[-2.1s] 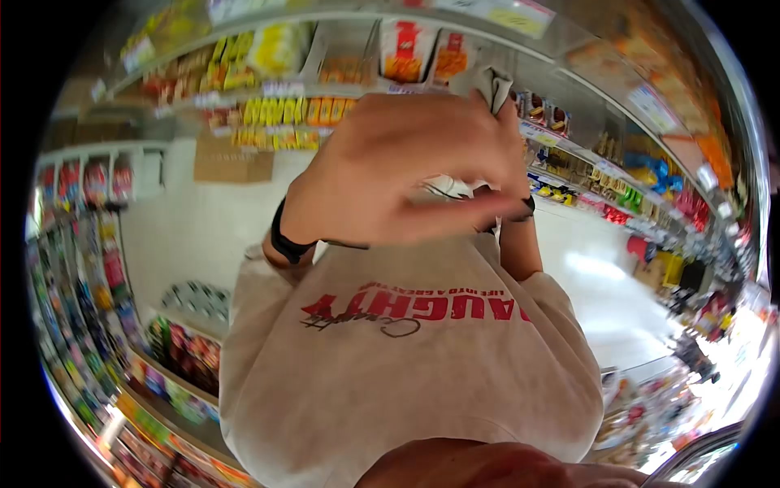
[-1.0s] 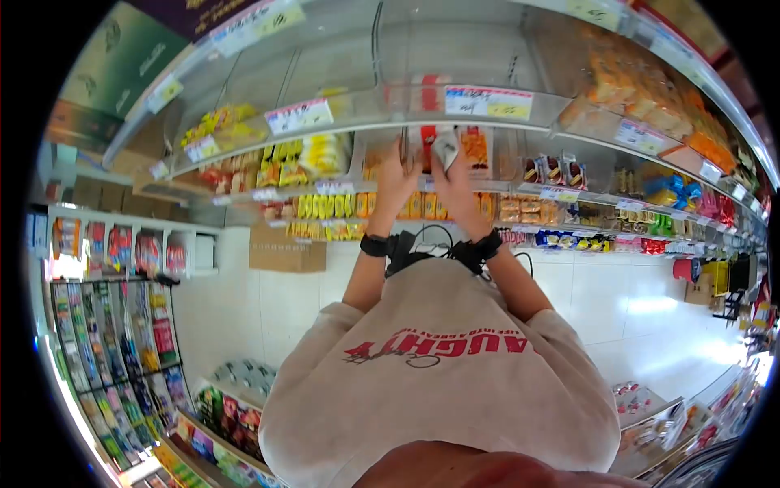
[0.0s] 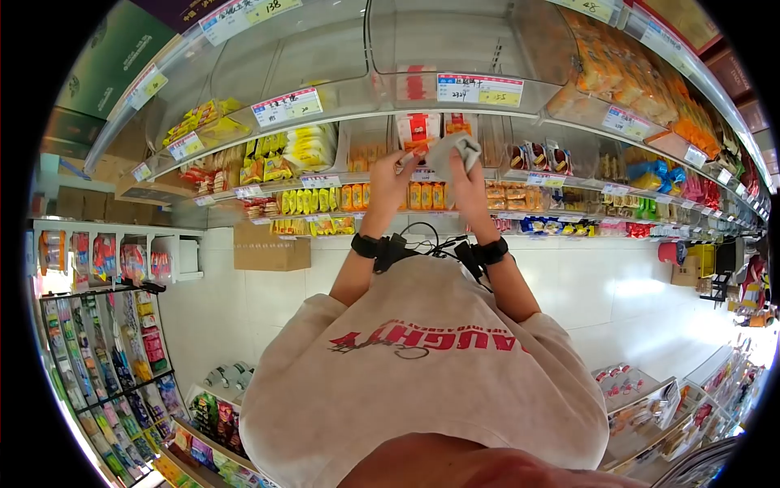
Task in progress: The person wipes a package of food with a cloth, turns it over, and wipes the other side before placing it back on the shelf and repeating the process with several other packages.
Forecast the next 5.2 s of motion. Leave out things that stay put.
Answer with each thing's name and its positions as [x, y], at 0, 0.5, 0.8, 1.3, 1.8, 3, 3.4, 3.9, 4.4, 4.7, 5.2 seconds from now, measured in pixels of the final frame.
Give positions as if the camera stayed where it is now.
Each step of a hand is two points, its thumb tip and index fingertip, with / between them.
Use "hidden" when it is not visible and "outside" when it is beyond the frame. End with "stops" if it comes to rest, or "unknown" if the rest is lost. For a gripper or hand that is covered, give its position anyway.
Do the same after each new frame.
grey cleaning cloth: [453, 154] [444, 150] [398, 159] [353, 190] [398, 213] [524, 235] [539, 209] [519, 188] [458, 223] [452, 216] [512, 153]
red and white packet of orange snacks: [418, 156] [423, 184] [393, 193] [372, 178] [380, 199] [471, 188] [458, 175] [442, 203] [394, 193] [430, 185] [468, 136]
left hand: [417, 164]/[410, 153] [406, 162]/[401, 163] [364, 171]/[361, 173] [348, 203]/[362, 189] [344, 196]/[347, 186] [508, 199]/[505, 214] [491, 203]/[492, 196] [445, 225]/[448, 227] [358, 205]/[380, 203] [405, 199]/[411, 200] [467, 161]/[456, 138]
right hand: [453, 155]/[451, 148] [432, 154]/[429, 157] [387, 179]/[388, 177] [349, 204]/[352, 170] [380, 223]/[385, 212] [521, 237]/[512, 224] [535, 203]/[529, 194] [504, 188]/[508, 175] [438, 227]/[443, 212] [430, 218]/[434, 213] [498, 161]/[504, 150]

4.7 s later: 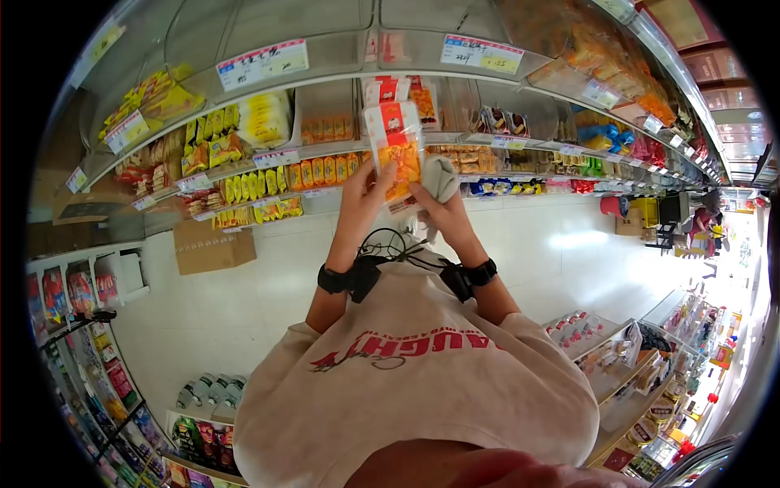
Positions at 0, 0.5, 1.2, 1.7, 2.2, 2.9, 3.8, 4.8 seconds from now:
grey cleaning cloth: [439, 181] [491, 117] [425, 91] [457, 103] [401, 134] [378, 156] [457, 186] [546, 147]
red and white packet of orange snacks: [397, 152] [432, 102] stops
red and white packet of orange snacks: [385, 93] [385, 93] [386, 103] [384, 114] [369, 156] [369, 158] [413, 140] [474, 178]
left hand: [392, 166]/[393, 167] [445, 125]/[431, 103] [397, 109]/[376, 83] [402, 123]/[393, 116] [361, 137]/[351, 127] [362, 174]/[374, 166] [447, 161]/[453, 174] [497, 217]/[493, 208]
right hand: [416, 185]/[418, 180] [479, 124]/[483, 114] [419, 95]/[415, 87] [453, 101]/[442, 104] [384, 146]/[384, 135] [372, 163]/[380, 136] [449, 203]/[453, 160] [548, 144]/[541, 135]

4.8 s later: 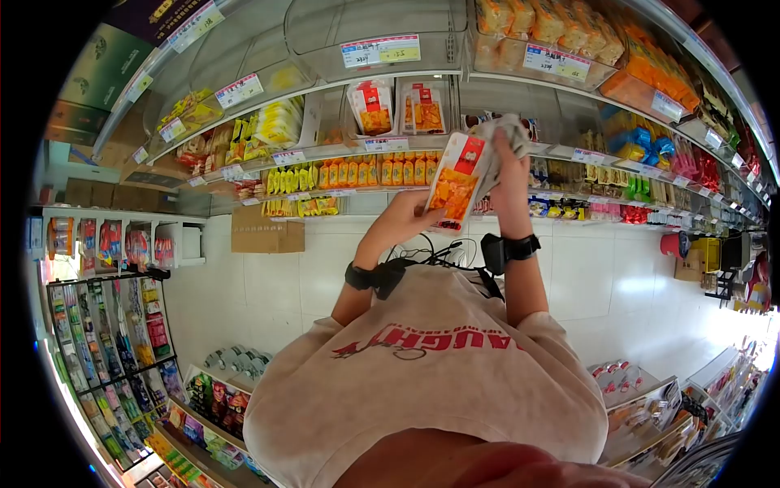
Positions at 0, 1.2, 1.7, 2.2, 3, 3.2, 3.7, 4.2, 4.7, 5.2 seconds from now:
grey cleaning cloth: [506, 137] [408, 152] [445, 102] [383, 98] [374, 103] [351, 125] [328, 141] [345, 152] [388, 152] [449, 166]
red and white packet of orange snacks: [457, 181] [416, 142] [424, 111] stops
red and white packet of orange snacks: [372, 107] [372, 107] [372, 107] [366, 103] [355, 142] [336, 148] [329, 152] [333, 151] [370, 125] [409, 137]
left hand: [443, 212]/[446, 204] [367, 165]/[365, 136] [401, 114]/[399, 100] [363, 108]/[350, 94] [344, 119]/[337, 111] [317, 125]/[311, 120] [307, 153]/[326, 154] [303, 147]/[322, 145] [355, 136]/[380, 124] [411, 136]/[414, 131]
right hand: [503, 132]/[501, 124] [390, 154]/[397, 158] [439, 109]/[451, 97] [376, 105]/[382, 93] [356, 116]/[360, 113] [337, 138]/[342, 135] [322, 151]/[336, 131] [333, 167]/[339, 164] [389, 168]/[395, 133] [441, 168]/[436, 158]

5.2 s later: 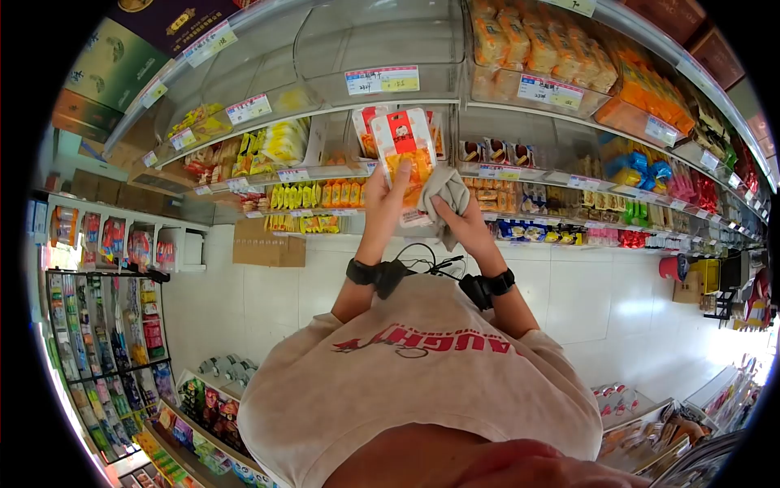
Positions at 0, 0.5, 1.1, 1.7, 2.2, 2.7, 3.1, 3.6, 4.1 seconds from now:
grey cleaning cloth: [444, 193] [453, 159] [331, 218] [395, 164] [439, 123] [415, 133] [416, 121] [390, 127] [368, 135]
red and white packet of orange snacks: [407, 163] [428, 198] [338, 159] [383, 161] [409, 139] [422, 130] stops
red and white packet of orange snacks: [368, 131] [368, 131] [368, 131] [368, 131] [368, 131] [368, 131] [368, 131] [370, 135] [355, 163]
left hand: [407, 163]/[411, 158] [427, 198]/[426, 193] [315, 159]/[335, 155] [364, 170]/[371, 170] [399, 140]/[394, 124] [401, 147]/[406, 140] [353, 130]/[345, 115] [364, 143]/[361, 135] [342, 146]/[345, 140]
right hand: [436, 194]/[432, 184] [446, 164]/[443, 155] [337, 219]/[332, 198] [384, 174]/[386, 176] [429, 140]/[433, 117] [413, 153]/[417, 147] [408, 120]/[413, 112] [391, 133]/[393, 128] [353, 141]/[358, 137]

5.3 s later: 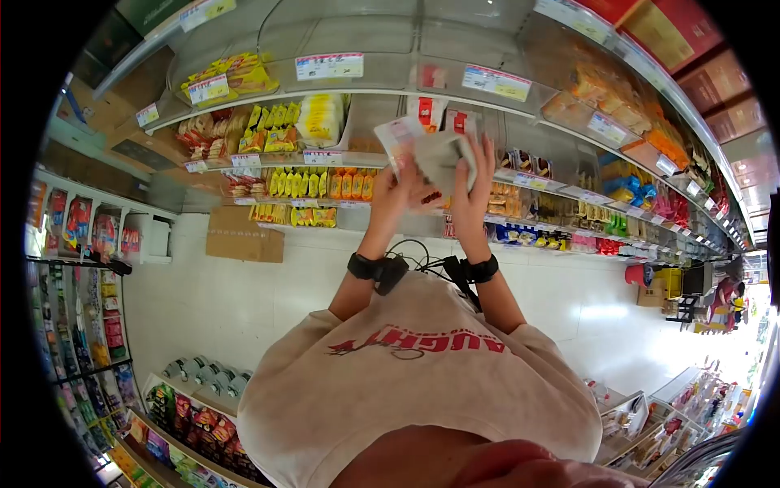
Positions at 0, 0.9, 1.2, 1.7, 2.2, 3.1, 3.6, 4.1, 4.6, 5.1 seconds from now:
grey cleaning cloth: [445, 159] [541, 205] [527, 211] [509, 188] [450, 183] [477, 163] [466, 156] [473, 146] [453, 120] [461, 129]
red and white packet of orange snacks: [407, 159] [482, 173] [491, 174] [456, 166] [419, 165] [433, 191] [448, 141] [463, 137] stops
red and white packet of orange snacks: [425, 113] [425, 113] [425, 113] [425, 113] [425, 113] [425, 113] [425, 113] [425, 113] [427, 129] [423, 133]
left hand: [413, 165]/[420, 168] [508, 194]/[506, 191] [520, 194]/[521, 198] [500, 182]/[491, 183] [430, 148]/[429, 147] [410, 189]/[408, 189] [449, 139]/[451, 144] [459, 129]/[458, 120] [437, 119]/[420, 100] [440, 137]/[433, 130]
right hand: [462, 162]/[471, 137] [547, 209]/[548, 190] [540, 208]/[540, 194] [502, 200]/[507, 180] [441, 190]/[445, 175] [471, 155]/[471, 151] [458, 168]/[473, 143] [470, 158]/[476, 136] [448, 123]/[447, 114] [457, 130]/[455, 124]

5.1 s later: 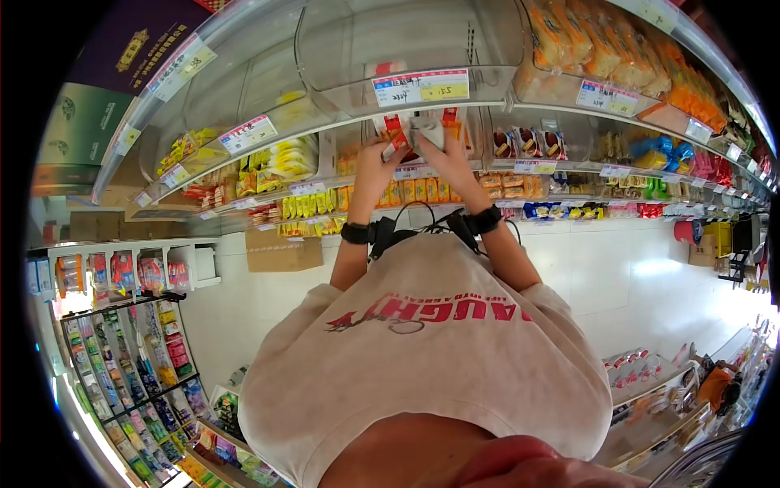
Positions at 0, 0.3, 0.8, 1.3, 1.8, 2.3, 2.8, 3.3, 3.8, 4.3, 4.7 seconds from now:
grey cleaning cloth: [429, 132] [427, 140] [367, 178] [321, 211] [324, 222] [349, 231] [445, 203] [445, 218] [452, 220] [450, 207] [405, 217]
red and white packet of orange snacks: [395, 142] [397, 150] [358, 190] [317, 191] [323, 204] [346, 198] [418, 170] [419, 181] [412, 184] [425, 198] [406, 193]
left hand: [406, 149]/[399, 141] [395, 154]/[394, 148] [332, 177]/[333, 174] [299, 210]/[325, 200] [301, 217]/[317, 211] [318, 210]/[331, 207] [389, 213]/[375, 194] [427, 210]/[437, 212] [416, 204]/[423, 201] [417, 226]/[421, 215] [396, 230]/[393, 206]
right hand: [422, 136]/[423, 126] [417, 150]/[418, 132] [344, 190]/[353, 180] [325, 231]/[311, 198] [318, 219]/[328, 191] [340, 253]/[353, 203] [431, 209]/[437, 195] [436, 230]/[450, 187] [441, 224]/[449, 204] [439, 207]/[442, 196] [386, 221]/[389, 210]

